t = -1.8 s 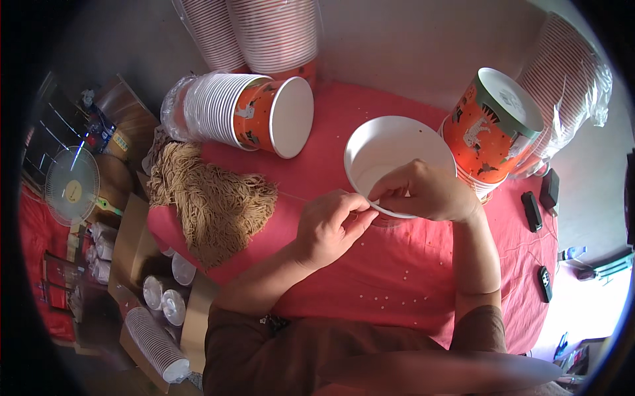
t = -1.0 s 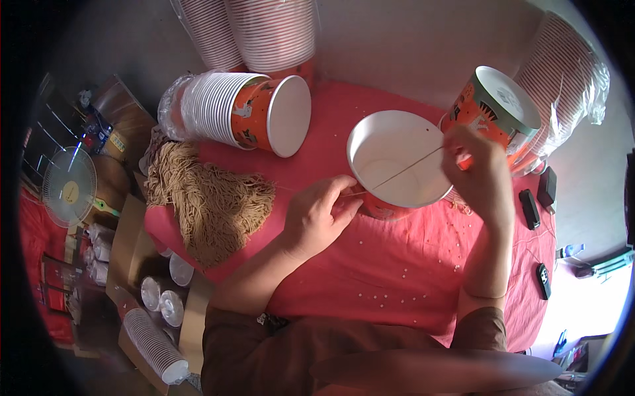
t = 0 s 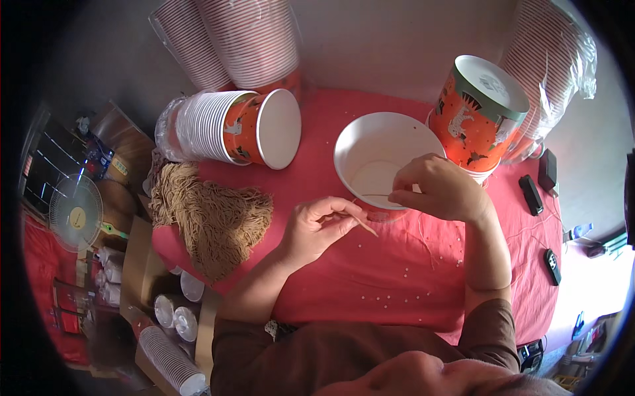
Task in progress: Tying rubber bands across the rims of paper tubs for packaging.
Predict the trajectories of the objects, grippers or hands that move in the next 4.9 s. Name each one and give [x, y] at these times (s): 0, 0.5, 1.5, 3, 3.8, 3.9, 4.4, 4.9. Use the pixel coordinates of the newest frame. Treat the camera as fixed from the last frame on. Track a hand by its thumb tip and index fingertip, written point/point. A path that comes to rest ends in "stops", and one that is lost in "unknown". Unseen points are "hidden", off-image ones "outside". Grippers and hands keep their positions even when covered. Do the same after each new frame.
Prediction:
tan string: [375, 196] [366, 192] [373, 178] [371, 187] [374, 204] [374, 205] [371, 202] [357, 179]
left hand: [351, 221]/[357, 214] [327, 218]/[328, 215] [371, 194]/[372, 187] [355, 181]/[360, 177] [357, 184]/[357, 178] [357, 183]/[358, 177] [351, 177]/[353, 174] [345, 171]/[352, 172]
right hand: [397, 194]/[399, 187] [387, 176]/[394, 175] [381, 166]/[371, 164] [376, 180]/[380, 171] [375, 181]/[373, 176] [375, 180]/[373, 177] [368, 182]/[373, 177] [365, 187]/[365, 174]

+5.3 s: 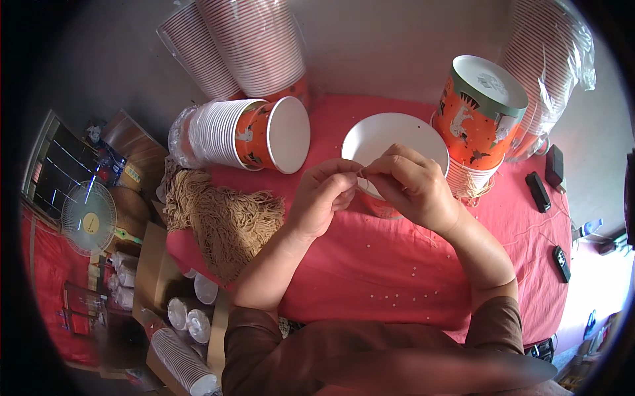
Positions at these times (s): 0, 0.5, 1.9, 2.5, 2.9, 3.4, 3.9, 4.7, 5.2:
orange paper tub: [394, 164] [394, 164] [394, 164] [394, 164] [394, 164] [382, 164] [359, 170] stops
tan string: [363, 178] [369, 174] [373, 178] [405, 155] [411, 154] [399, 144] [394, 155] [395, 145] [348, 152]
left hand: [350, 173]/[361, 172] [355, 171]/[357, 169] [366, 184]/[363, 177] [361, 189]/[360, 183] [360, 182]/[358, 173] [340, 163]/[336, 165] [346, 172]/[359, 161] [330, 171]/[338, 169] [344, 178]/[349, 181]
right hand: [374, 182]/[375, 172] [377, 180]/[384, 171] [386, 194]/[383, 173] [456, 123]/[459, 119] [457, 119]/[460, 116] [465, 131]/[465, 127] [439, 173]/[431, 160] [450, 115]/[444, 111] [403, 162]/[403, 131]

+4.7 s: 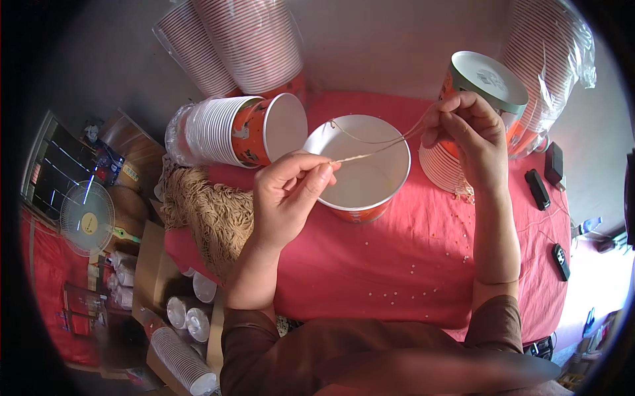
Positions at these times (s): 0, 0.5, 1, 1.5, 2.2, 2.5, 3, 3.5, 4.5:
orange paper tub: [357, 167] [357, 167] [357, 167] [357, 167] [354, 166] [386, 142] [394, 136] [397, 137] [394, 152]
tan string: [392, 142] [344, 149] [346, 156] [346, 157] [359, 161] [390, 133] [402, 124] [404, 125] [396, 138]
left hand: [326, 168]/[334, 166] [341, 175]/[346, 178] [348, 184]/[355, 186] [362, 184]/[354, 186] [366, 209]/[364, 203] [370, 208]/[369, 205] [370, 209]/[374, 201] [370, 208]/[370, 206] [371, 201]/[371, 196]
right hand: [448, 111]/[442, 107] [401, 159]/[401, 127] [368, 189]/[363, 175] [375, 187]/[374, 177] [397, 179]/[396, 172] [397, 189]/[399, 183] [398, 195]/[404, 189] [394, 198]/[404, 193] [389, 187]/[385, 188]

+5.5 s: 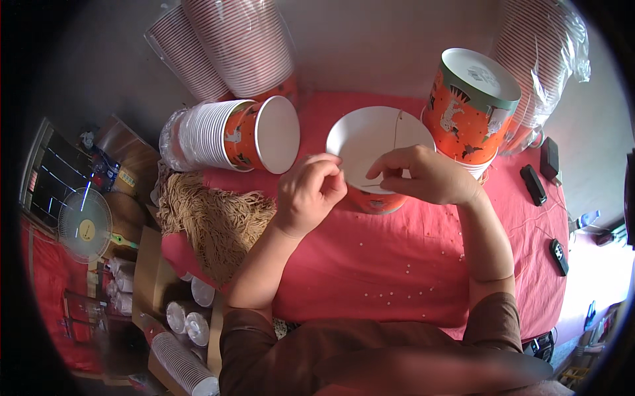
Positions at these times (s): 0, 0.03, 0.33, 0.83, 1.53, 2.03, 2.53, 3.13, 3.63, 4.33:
tan string: [395, 141] [396, 141] [356, 185] [359, 172] [367, 177] [371, 172] [360, 175] [370, 175] [363, 183] [361, 184]
left hand: [341, 171]/[335, 170] [338, 169]/[331, 167] [290, 145]/[289, 141] [343, 169]/[342, 149] [346, 172]/[347, 172] [361, 189]/[362, 184] [348, 179]/[352, 179] [351, 182]/[355, 178] [350, 186]/[356, 180] [359, 192]/[356, 186]
right hand: [388, 182]/[375, 177] [388, 184]/[374, 179] [386, 182]/[372, 176] [366, 182]/[356, 171] [383, 169]/[377, 161] [380, 165]/[374, 158] [368, 184]/[364, 170] [385, 168]/[386, 163] [371, 177]/[372, 173] [370, 180]/[369, 175]

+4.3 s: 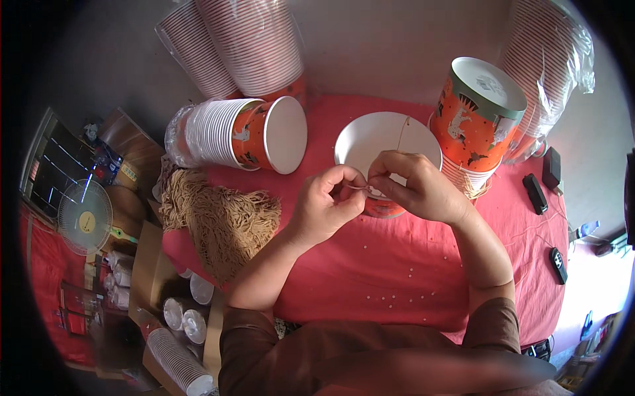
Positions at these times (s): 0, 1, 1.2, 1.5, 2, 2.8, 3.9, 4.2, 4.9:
tan string: [368, 187] [398, 141] [400, 140] [405, 139] [365, 178] [371, 176] [380, 168] [401, 155] [409, 158]
left hand: [366, 195]/[363, 189] [350, 180]/[353, 179] [350, 180]/[354, 180] [345, 176]/[354, 178] [354, 181]/[359, 175] [350, 180]/[350, 181] [358, 189]/[354, 183] [361, 195]/[358, 190] [364, 213]/[362, 197]
right hand: [377, 183]/[376, 178] [363, 195]/[370, 185] [367, 190]/[366, 184] [370, 187]/[367, 179] [374, 183]/[379, 175] [392, 172]/[393, 168] [406, 164]/[404, 156] [433, 133]/[439, 130] [443, 125]/[448, 123]

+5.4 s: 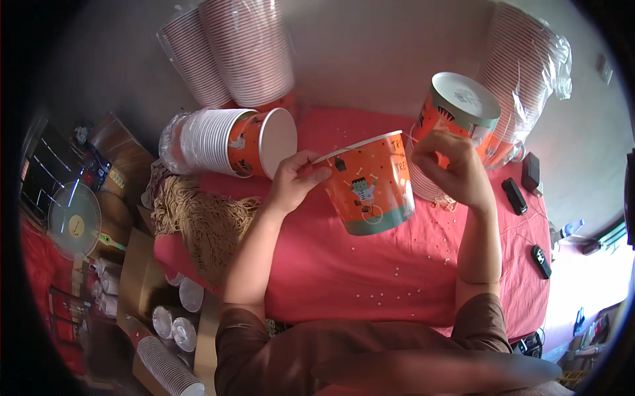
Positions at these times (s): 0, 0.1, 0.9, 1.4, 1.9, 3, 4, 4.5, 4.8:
orange paper tub: [369, 184] [369, 179] [439, 86] [480, 84] [467, 96] [457, 121] stops
orange paper tub: [263, 143] [263, 143] [263, 143] [263, 143] [263, 143] [263, 143] [317, 152] [349, 172] [350, 171]
left hand: [329, 170]/[326, 165] [327, 165]/[326, 162] [334, 359]/[331, 351] [325, 395]/outside [345, 383]/[346, 382] [249, 186]/[242, 177] [276, 168]/[271, 174] [302, 173]/[299, 165] [314, 184]/[311, 169]
right hand: [417, 159]/[418, 153] [409, 175]/[408, 157] [523, 59]/[509, 47] [539, 54]/[530, 57] [511, 67]/[506, 77] [493, 90]/[493, 102] [328, 211]/[318, 186] [358, 206]/[360, 197] [360, 206]/[363, 195]

